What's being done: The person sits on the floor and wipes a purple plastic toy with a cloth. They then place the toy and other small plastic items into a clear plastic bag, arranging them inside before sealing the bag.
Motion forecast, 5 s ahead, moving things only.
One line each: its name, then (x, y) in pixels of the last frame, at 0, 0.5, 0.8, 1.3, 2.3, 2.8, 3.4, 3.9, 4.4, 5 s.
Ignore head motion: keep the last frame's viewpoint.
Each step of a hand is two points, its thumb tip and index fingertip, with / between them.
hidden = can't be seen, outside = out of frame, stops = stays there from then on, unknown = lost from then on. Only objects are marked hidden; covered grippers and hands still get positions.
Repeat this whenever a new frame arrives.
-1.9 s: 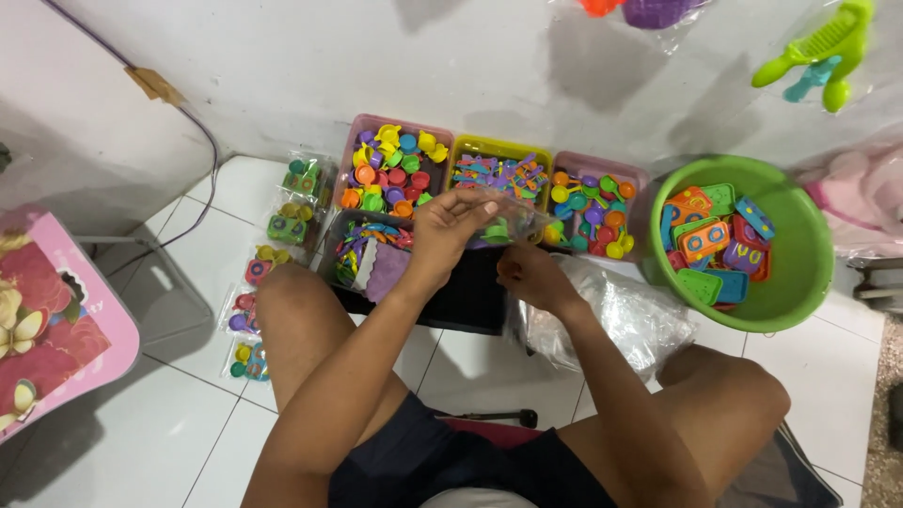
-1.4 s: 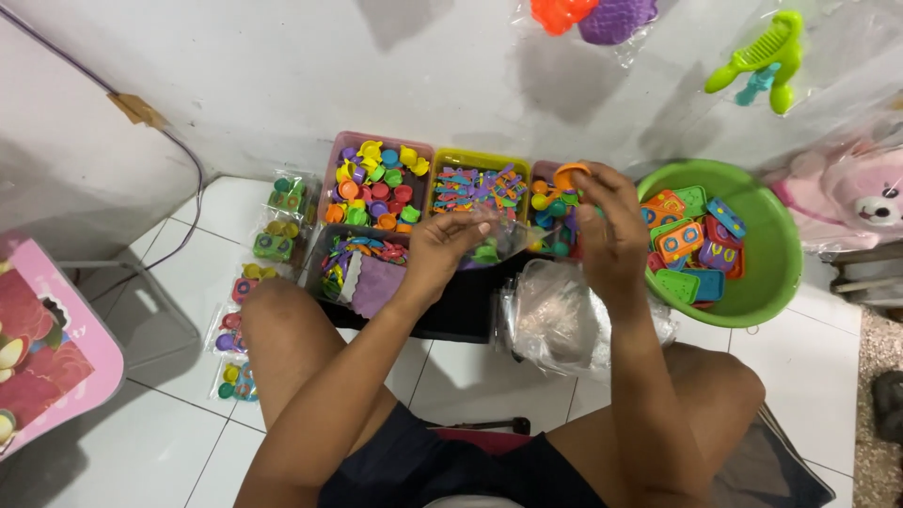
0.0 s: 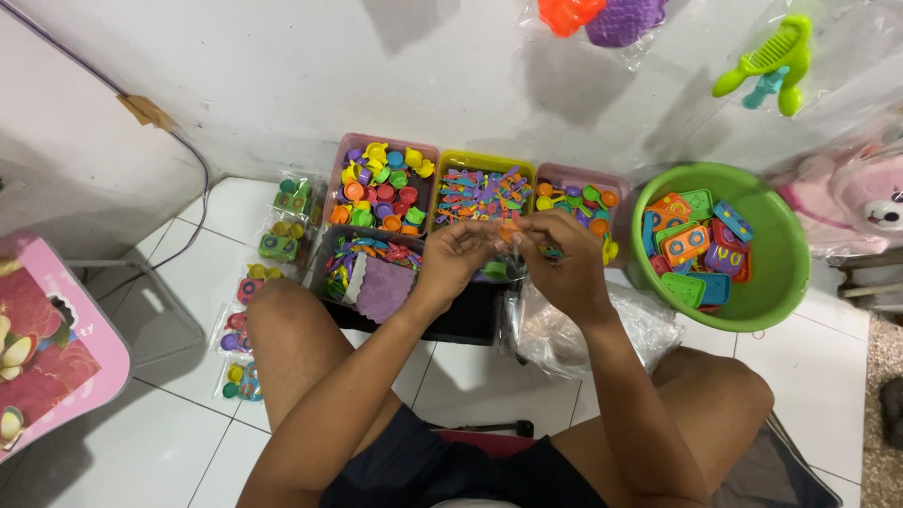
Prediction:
clear plastic bag with toys: (502, 254) (507, 251) (511, 256) (512, 257) (540, 239) (524, 246) (534, 245) (541, 237) (538, 242) (534, 244)
orange toy pan: (508, 230) (535, 215) (525, 219) (512, 230) (525, 231) (520, 240) (531, 238) (523, 248) (526, 245) (517, 239)
left hand: (506, 244)/(501, 227) (504, 244)/(500, 227) (504, 245)/(500, 226) (505, 244)/(504, 226) (519, 279)/(524, 258) (522, 272)/(519, 262) (529, 292)/(531, 268) (525, 290)/(532, 258) (521, 282)/(527, 256) (520, 278)/(523, 253)
right hand: (513, 232)/(515, 223) (548, 221)/(553, 205) (534, 225)/(538, 210) (510, 242)/(514, 216) (558, 213)/(583, 178) (529, 241)/(530, 224) (550, 222)/(554, 219) (540, 233)/(544, 228) (537, 236)/(543, 227) (530, 236)/(538, 217)

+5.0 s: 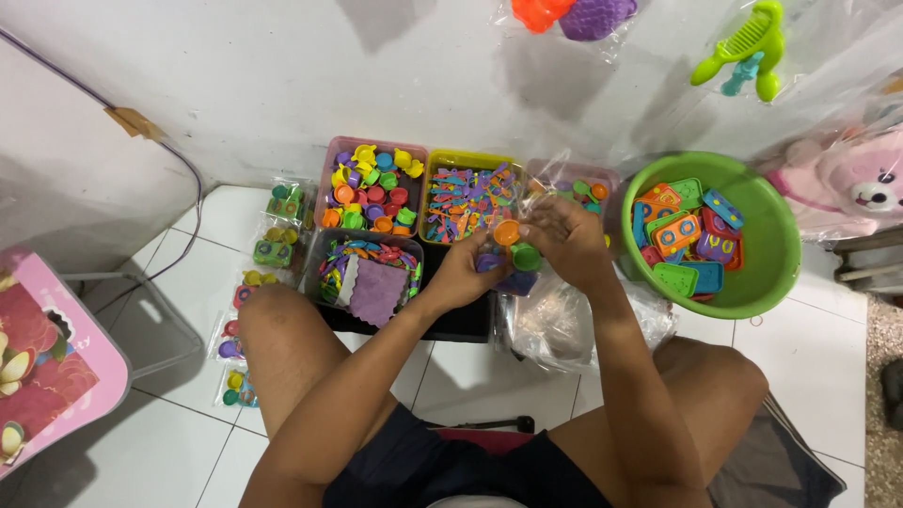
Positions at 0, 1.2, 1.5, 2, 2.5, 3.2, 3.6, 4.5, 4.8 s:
clear plastic bag with toys: (522, 237) (509, 221) (501, 226) (495, 207) (498, 201) (500, 200) (506, 203) (509, 187) (507, 187)
orange toy pan: (505, 233) (497, 231) (494, 234) (485, 243) (484, 238) (482, 240) (486, 241) (478, 226) (478, 227)
left hand: (510, 271)/(512, 246) (485, 227)/(499, 218) (484, 224)/(496, 219) (482, 225)/(488, 225) (503, 244)/(493, 223) (499, 248)/(496, 226) (490, 227)/(495, 213) (475, 211)/(475, 202) (470, 209)/(473, 200)
right hand: (518, 229)/(525, 210) (522, 239)/(519, 223) (514, 237)/(518, 222) (510, 261)/(508, 227) (514, 235)/(516, 215) (521, 225)/(520, 211) (526, 215)/(531, 212) (538, 209)/(545, 204) (540, 208)/(546, 203)

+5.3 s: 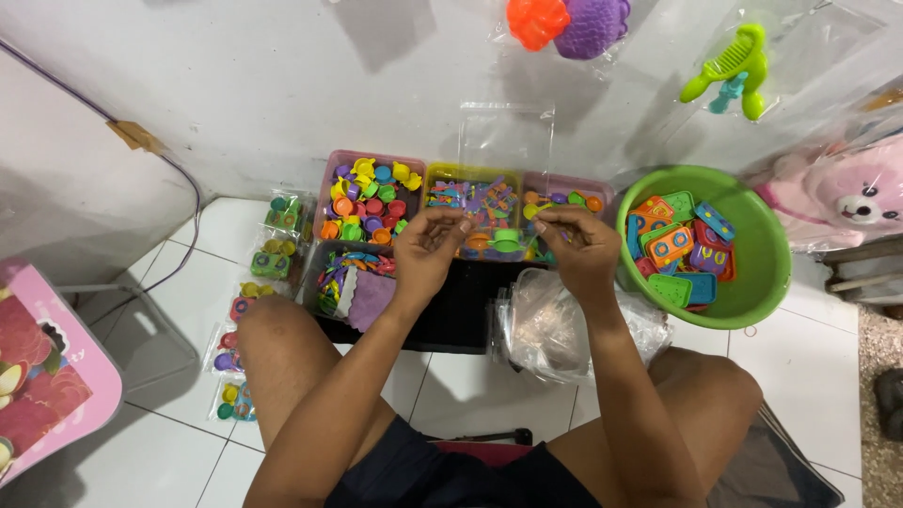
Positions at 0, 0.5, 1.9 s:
clear plastic bag with toys: (502, 198) (501, 216) (498, 234)
left hand: (469, 225)/(462, 214) (473, 230)/(473, 221) (497, 254)/(486, 228)
right hand: (538, 223)/(545, 219) (532, 226)/(535, 219) (514, 266)/(523, 209)

